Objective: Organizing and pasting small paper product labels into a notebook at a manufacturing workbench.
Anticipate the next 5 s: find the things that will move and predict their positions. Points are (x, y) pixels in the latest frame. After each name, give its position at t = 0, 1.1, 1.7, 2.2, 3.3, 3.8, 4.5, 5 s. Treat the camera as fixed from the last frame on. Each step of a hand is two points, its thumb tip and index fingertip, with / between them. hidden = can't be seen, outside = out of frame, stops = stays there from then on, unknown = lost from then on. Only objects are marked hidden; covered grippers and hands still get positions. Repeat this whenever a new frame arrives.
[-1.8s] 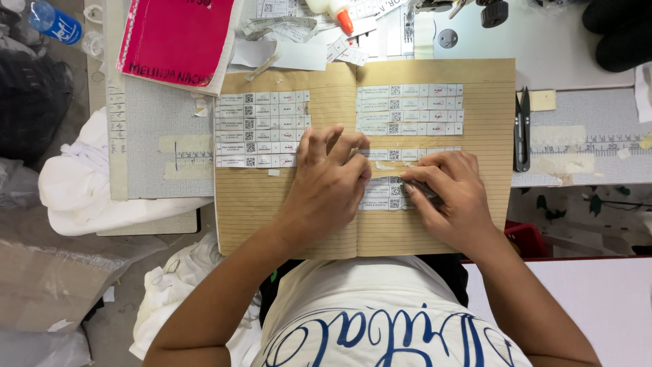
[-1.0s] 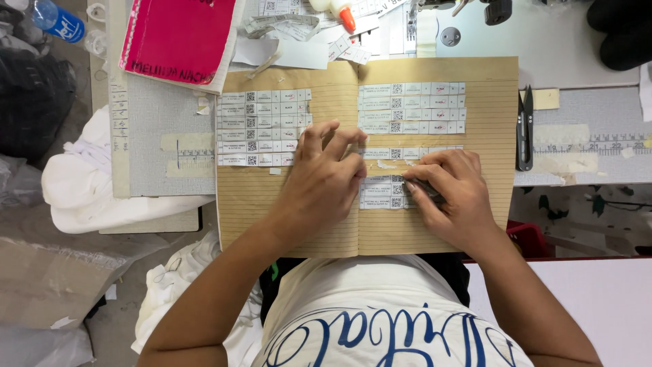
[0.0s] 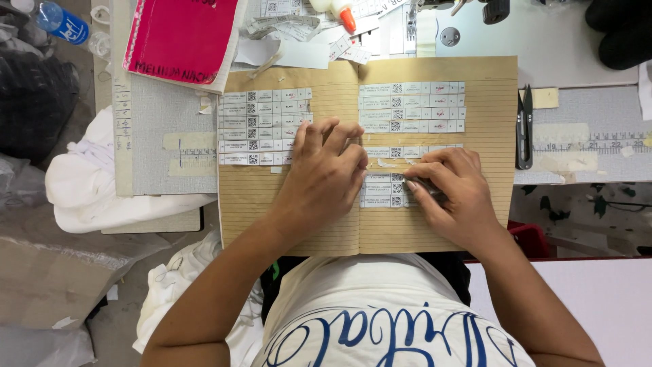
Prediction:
single QR code label strip: (392, 177) (412, 150) (411, 147) (422, 142) (420, 148) (420, 151) (417, 144) (417, 151)
left hand: (363, 171)/(359, 163) (400, 169)/(396, 156) (398, 167)/(392, 158) (404, 171)/(401, 159) (397, 178)/(398, 159) (403, 173)/(395, 159) (403, 170)/(404, 151) (403, 176)/(405, 153)
right hand: (413, 186)/(412, 173) (436, 173)/(439, 169) (430, 178)/(430, 173) (435, 172)/(435, 160) (431, 181)/(432, 174) stops

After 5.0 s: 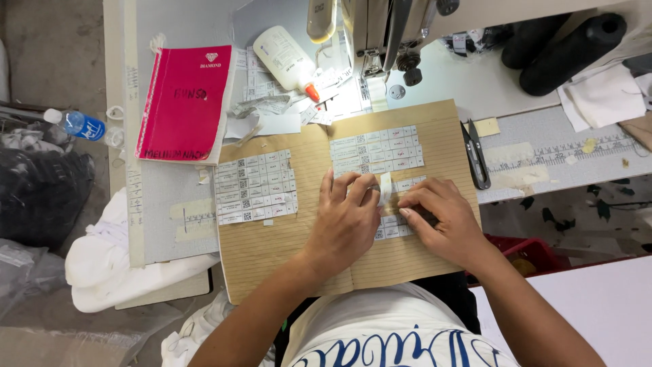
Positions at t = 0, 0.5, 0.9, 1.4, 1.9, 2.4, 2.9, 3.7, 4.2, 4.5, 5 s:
single QR code label strip: (385, 190) (383, 196) (380, 190) (380, 195) (381, 204) (382, 200) (371, 191) (366, 194) (383, 221) (377, 221) (376, 226)
left hand: (378, 213)/(376, 193) (374, 212)/(372, 192) (377, 213)/(370, 200) (370, 212)/(367, 198) (372, 215)/(370, 196) (374, 215)/(371, 197) (366, 209)/(363, 196) (359, 212)/(352, 208) (361, 219)/(354, 211) (352, 215)/(347, 208) (354, 219)/(347, 211)
right hand: (404, 214)/(405, 206) (403, 216)/(404, 209) (400, 218)/(399, 209) (402, 229)/(392, 218) (401, 233)/(392, 219) (399, 232)/(390, 216) (400, 231)/(389, 216) (399, 229)/(386, 214) (400, 231)/(396, 220) stops

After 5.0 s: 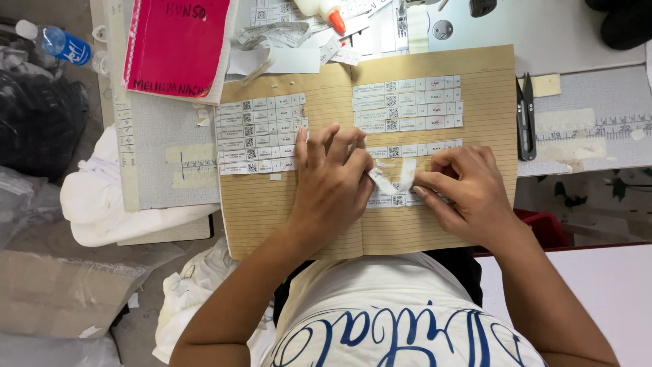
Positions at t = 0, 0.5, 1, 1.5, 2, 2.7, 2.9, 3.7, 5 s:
single QR code label strip: (395, 187) (380, 181) (368, 193) (369, 185) (354, 187) (379, 184) (382, 183) (380, 189) (273, 81)
left hand: (371, 177)/(364, 168) (352, 172)/(351, 161) (354, 179)/(346, 166) (356, 210)/(348, 181) (332, 187)/(330, 161) (352, 185)/(354, 177) (352, 184)/(356, 176) (358, 191)/(363, 192) (230, 82)/(242, 79)
right hand: (421, 194)/(419, 180) (421, 191)/(411, 175) (430, 191)/(418, 175) (384, 193)/(382, 191) (366, 206)/(372, 204) (401, 184)/(397, 194) (410, 181)/(402, 189) (404, 188)/(397, 192) (307, 72)/(315, 91)

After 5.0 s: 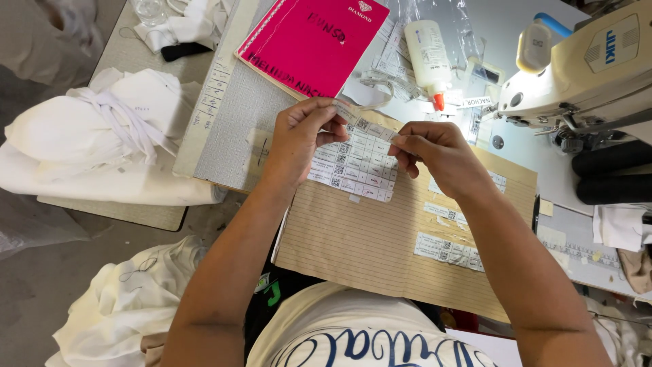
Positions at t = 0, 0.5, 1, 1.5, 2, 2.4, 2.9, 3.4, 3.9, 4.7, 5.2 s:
single QR code label strip: (367, 125) (348, 133) (349, 140) (375, 143) (400, 180) (413, 196) (413, 218) hidden hidden hidden hidden
bunch of printed label strips: (387, 86) (386, 84) (421, 97) (425, 157) (415, 189) (424, 209) (434, 227) (405, 232) (311, 175) (246, 99) (246, 97)
left hand: (328, 106)/(339, 109) (332, 116)/(327, 112) (333, 116)/(330, 111) (373, 134)/(371, 128) (395, 161)/(403, 169) (412, 177)/(415, 175) (409, 181)/(407, 181) (401, 194)/(419, 185) (303, 126)/(326, 144) (240, 71)/(256, 80) (240, 69)/(257, 78)
right hand: (400, 135)/(395, 150) (386, 92)/(393, 81) (419, 78)/(421, 78) (428, 143)/(429, 134) (421, 175)/(419, 170) (422, 185)/(416, 184) (426, 203)/(421, 197) (398, 224)/(392, 220) (386, 273)/(375, 265) (438, 229)/(440, 218) (439, 230)/(438, 219)

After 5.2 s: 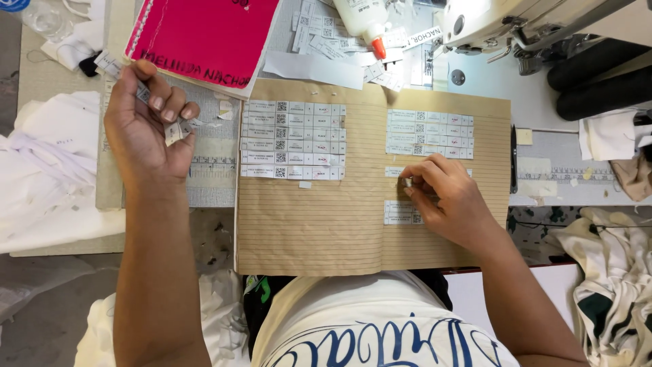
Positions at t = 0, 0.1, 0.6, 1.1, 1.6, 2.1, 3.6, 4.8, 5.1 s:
bunch of printed label strips: (149, 100) (150, 97) (154, 101) (157, 98) (162, 102) (149, 97) (191, 121) (264, 158) (278, 145)
wide white paper strip: (314, 70) (314, 70) (314, 70) (314, 70) (314, 70) (297, 79) (346, 112) (270, 164) (282, 150)
left hand: (122, 70)/(148, 75) (124, 69)/(149, 74) (130, 75)/(155, 83) (136, 72)/(158, 81) (135, 73)/(157, 76) (130, 70)/(151, 73) (168, 74)/(197, 87) (250, 121)/(284, 107) (266, 102)/(297, 98)
right hand: (412, 192)/(408, 181) (412, 190)/(407, 181) (408, 187)/(409, 179) (422, 187)/(427, 182) (427, 186)/(432, 188) (326, 98)/(322, 68) (365, 128)/(355, 127) (280, 169)/(266, 150) (290, 158)/(286, 155)

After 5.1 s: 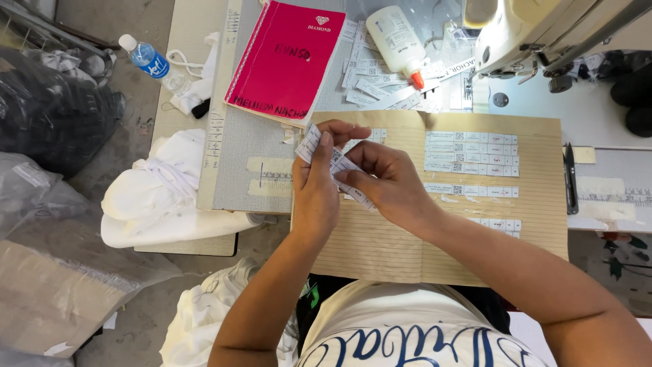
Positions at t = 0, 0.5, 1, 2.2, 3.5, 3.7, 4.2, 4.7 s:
bunch of printed label strips: (334, 166) (397, 118) (387, 62) (373, 30) hidden hidden hidden hidden
wide white paper strip: (336, 168) (397, 118) (387, 62) (374, 30) hidden hidden hidden hidden
left hand: (325, 134)/(348, 131) (321, 118)/(298, 88) (267, 98)/(268, 87) (270, 100)/(267, 93) (314, 120)/(290, 102) (292, 110)/(280, 100) (273, 99)/(255, 89) (303, 104)/(291, 90)
right hand: (343, 177)/(340, 175) (399, 127)/(397, 133) (388, 70)/(385, 76) (376, 28)/(372, 34) (406, 110)/(405, 104) (558, 164)/(551, 165) (640, 173)/(632, 181) (622, 176)/(614, 182)

